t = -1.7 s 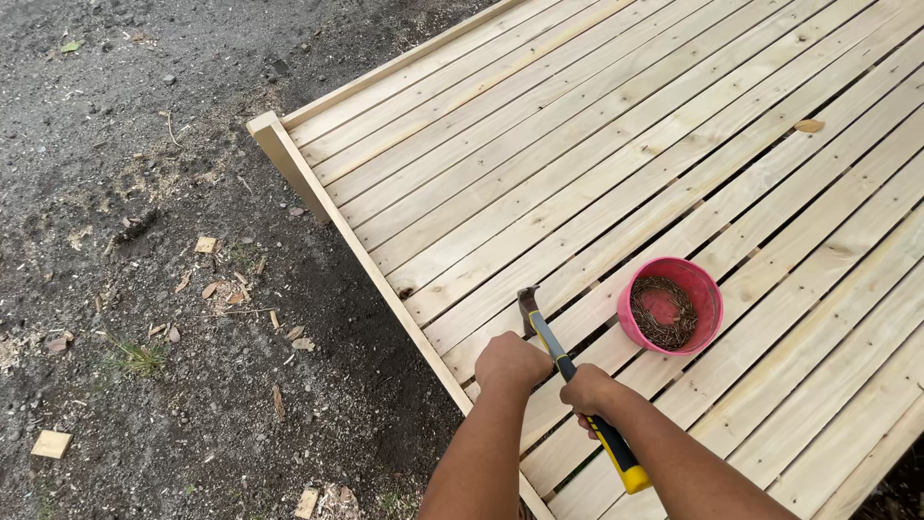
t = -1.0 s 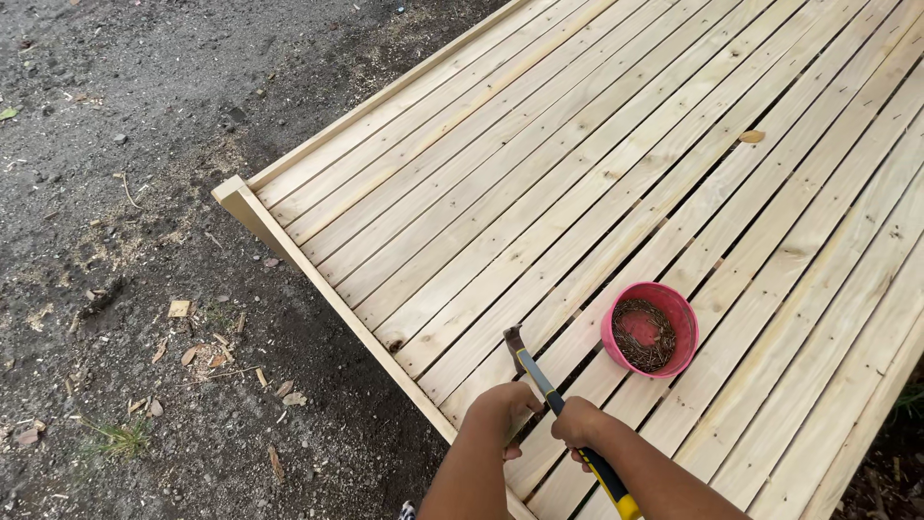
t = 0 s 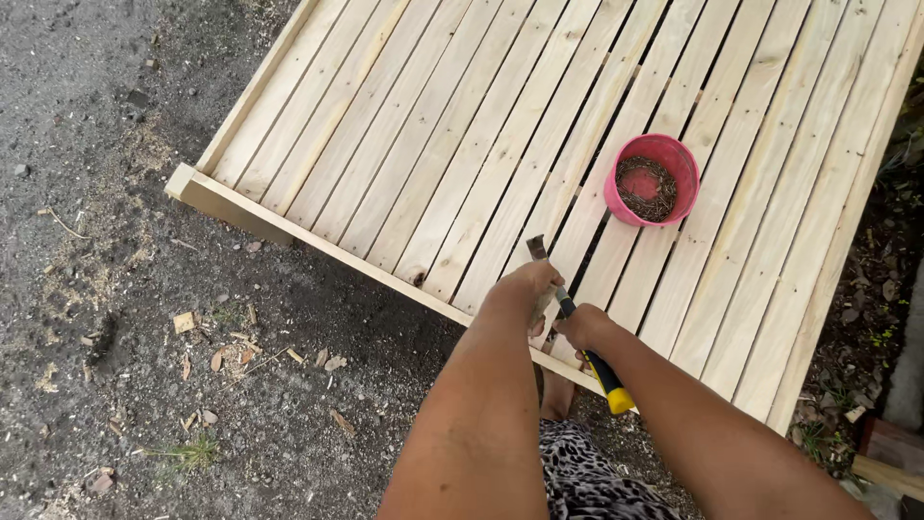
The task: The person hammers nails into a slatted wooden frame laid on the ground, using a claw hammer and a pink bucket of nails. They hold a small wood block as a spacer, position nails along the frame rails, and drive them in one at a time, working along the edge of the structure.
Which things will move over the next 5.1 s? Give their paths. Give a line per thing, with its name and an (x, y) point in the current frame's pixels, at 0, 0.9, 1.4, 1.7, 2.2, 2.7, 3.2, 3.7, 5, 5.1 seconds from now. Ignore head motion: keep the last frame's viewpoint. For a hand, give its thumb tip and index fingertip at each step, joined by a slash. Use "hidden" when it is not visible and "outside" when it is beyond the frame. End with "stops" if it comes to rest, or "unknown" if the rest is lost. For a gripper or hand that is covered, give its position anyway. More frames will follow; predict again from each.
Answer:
claw hammer with yellow and black handle: (572, 315) (586, 332) (579, 339) (572, 316) (552, 314) (549, 320) (567, 371) (590, 357) (581, 334) (586, 332)
tapered wood block: (543, 300) (488, 272) (497, 264) (498, 249) (503, 254) (501, 251) (502, 251) (497, 251) (477, 245) (480, 246)
left hand: (563, 281)/(547, 295) (500, 264)/(492, 281) (512, 273)/(502, 255) (496, 264)/(489, 251) (505, 275)/(498, 267) (502, 271)/(495, 270) (503, 273)/(492, 268) (500, 264)/(487, 261) (471, 259)/(467, 247) (472, 260)/(469, 247)
right hand: (547, 329)/(562, 348) (567, 339)/(584, 348) (558, 341)/(576, 354) (551, 316)/(562, 328) (528, 326)/(541, 329) (527, 326)/(538, 329) (550, 384)/(562, 378) (594, 372)/(588, 367) (559, 346)/(557, 326) (567, 345)/(565, 327)

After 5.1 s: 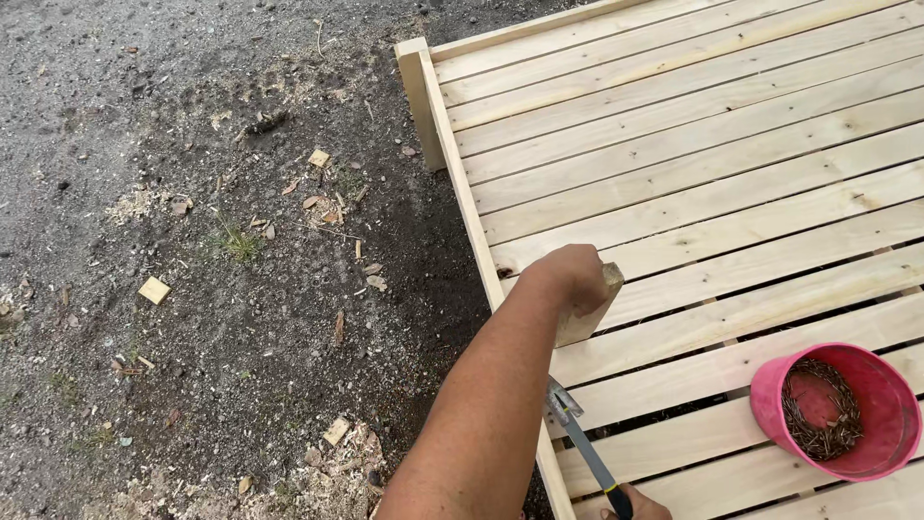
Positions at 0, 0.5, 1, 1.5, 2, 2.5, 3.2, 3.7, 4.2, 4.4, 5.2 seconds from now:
claw hammer with yellow and black handle: (612, 491) (626, 481) (639, 512) (617, 493) (607, 477) (603, 445) (616, 478) (607, 473) (598, 450) (609, 470) (618, 469)
right hand: (581, 482)/(594, 464) (606, 493)/(617, 481) (608, 509)/(618, 494) (589, 486)/(599, 478) (591, 484)/(602, 481) (590, 466)/(603, 461) (592, 483)/(601, 479) (592, 483)/(601, 473) (588, 471)/(595, 469) (587, 472)/(598, 462) (605, 478)/(614, 469)

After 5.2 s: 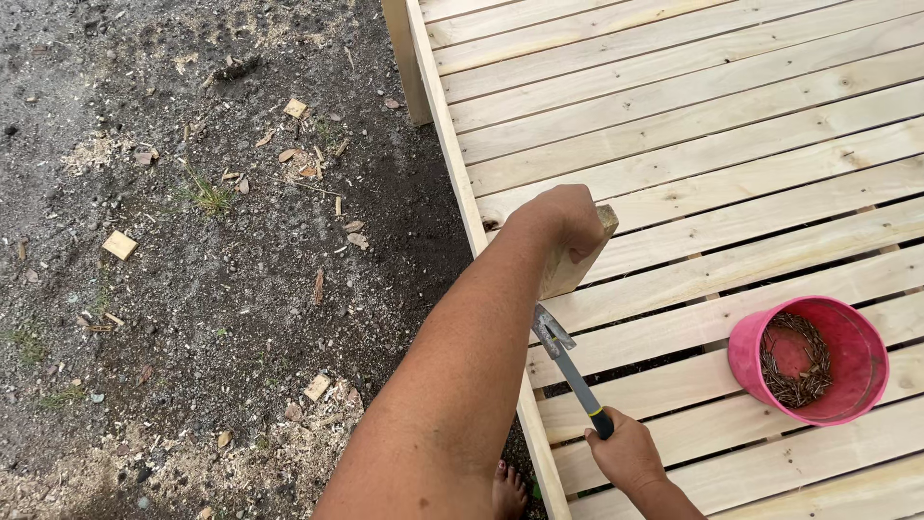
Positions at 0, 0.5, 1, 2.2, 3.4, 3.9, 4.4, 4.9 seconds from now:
claw hammer with yellow and black handle: (601, 420) (654, 454) (658, 440) (691, 516) (683, 468) (687, 451) (687, 447) (687, 430)
tapered wood block: (577, 256) (577, 267) (646, 285) (578, 357) (559, 327) (606, 313) (590, 339) (570, 418)
left hand: (571, 255)/(576, 241) (556, 295)/(585, 259) (637, 302)/(633, 265) (581, 368)/(574, 331) (554, 341)/(565, 302) (586, 338)/(596, 311) (568, 355)/(571, 343) (541, 442)/(560, 409)
right hand: (588, 428)/(596, 420) (643, 482)/(652, 479) (644, 477)/(657, 472) outside (702, 497)/(700, 507) (718, 481)/(722, 487) (712, 478)/(718, 486) (715, 469)/(720, 475)

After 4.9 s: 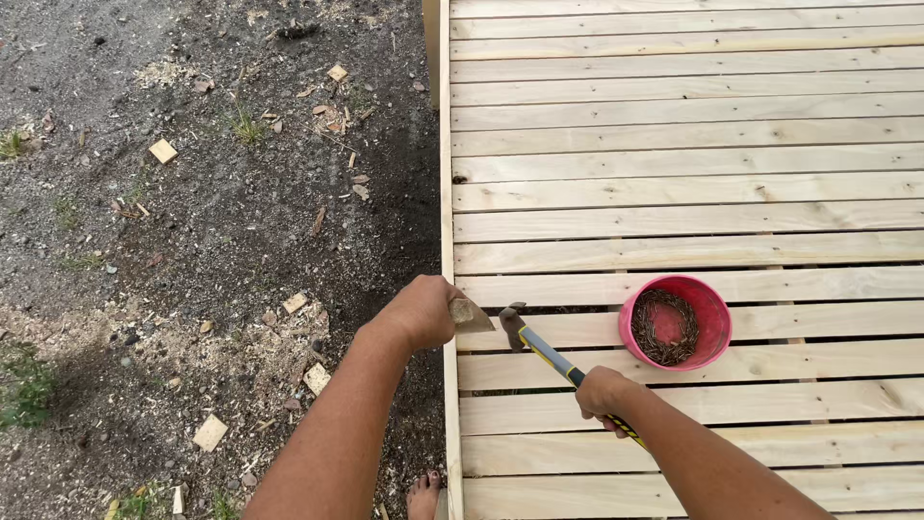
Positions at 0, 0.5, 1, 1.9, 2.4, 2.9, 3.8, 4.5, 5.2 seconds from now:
claw hammer with yellow and black handle: (576, 377) (581, 384) (581, 392) (576, 410) (579, 437) (591, 440) (599, 414) (579, 382) (546, 344)
tapered wood block: (469, 316) (479, 340) (482, 342) (476, 339) (470, 343) (470, 347) (481, 344) (486, 344) (489, 345)
left hand: (442, 325)/(465, 311) (455, 351)/(474, 338) (458, 351)/(480, 333) (486, 356)/(449, 304) (491, 358)/(445, 304) (487, 365)/(442, 312) (488, 356)/(437, 302) (509, 357)/(472, 327) (504, 343)/(484, 340)
right hand: (588, 410)/(591, 415) (585, 417)/(596, 421) (581, 425)/(589, 427) (557, 425)/(578, 430) (556, 449)/(575, 450) (569, 454)/(593, 456) (583, 437)/(604, 438) (556, 399)/(574, 405) (533, 358)/(539, 347)

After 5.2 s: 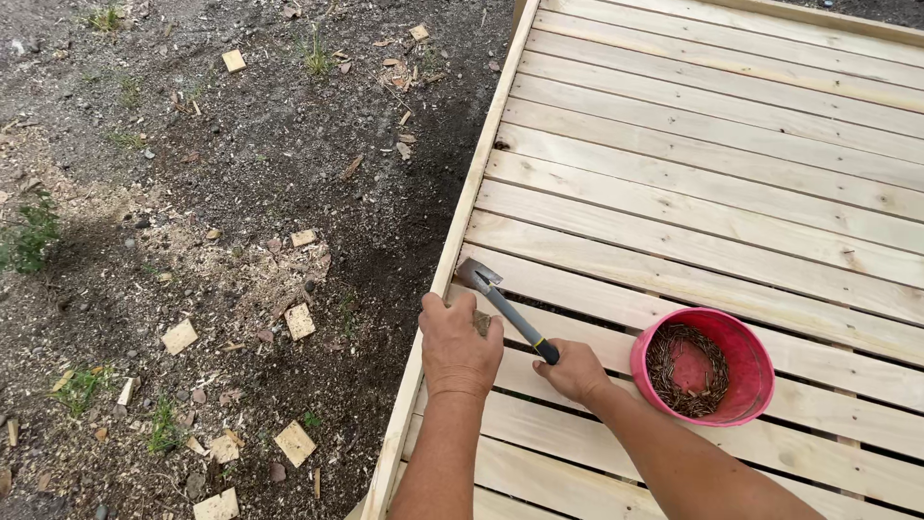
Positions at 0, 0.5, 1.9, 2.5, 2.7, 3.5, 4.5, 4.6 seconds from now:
claw hammer with yellow and black handle: (546, 350) (542, 348) (554, 318) (554, 310) (545, 305) (534, 330) (543, 341) (543, 341)
pink bucket of nails: (702, 367) (702, 367) (702, 367) (702, 367) (702, 367) (702, 367) (809, 370) (814, 369)
left hand: (496, 324)/(474, 314) (498, 316)/(475, 300) (441, 280)/(373, 277) (427, 299)/(376, 295) (438, 282)/(385, 276) (454, 279)/(399, 256) (500, 359)/(481, 311) (508, 359)/(491, 310)
right hand: (525, 360)/(537, 352) (538, 354)/(542, 355) (534, 337)/(556, 336) (543, 332)/(559, 328) (532, 325)/(546, 321) (519, 354)/(530, 341) (696, 379)/(643, 369) (704, 377)/(655, 372)

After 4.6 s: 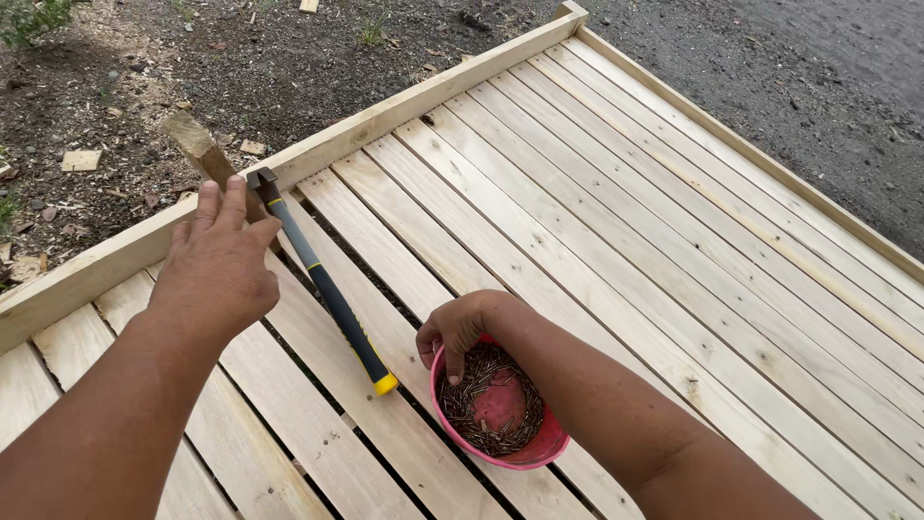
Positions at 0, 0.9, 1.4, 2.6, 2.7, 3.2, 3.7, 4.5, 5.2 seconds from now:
claw hammer with yellow and black handle: (322, 282) (322, 282) (322, 282) (322, 282) (322, 282) (322, 282) (327, 293) (190, 271) (213, 365)
pink bucket of nails: (501, 400) (438, 328) (388, 201) (400, 205) stops
small nail: hidden hidden hidden hidden hidden (285, 205) hidden hidden outside
left hand: (256, 265)/(281, 218) (365, 322)/(386, 277) (310, 296)/(334, 252) (274, 271)/(281, 237) (274, 268)/(280, 232) (278, 235)/(283, 223) (214, 271)/(231, 254) (57, 334)/(46, 326) outside
right hand: (450, 408)/(417, 387) (419, 270)/(429, 258) (434, 184)/(435, 185) (369, 203)/(367, 202) (361, 192)/(363, 185) (288, 223)/(285, 198) (280, 271)/(310, 252) (141, 268)/(177, 267) (178, 381)/(188, 356)

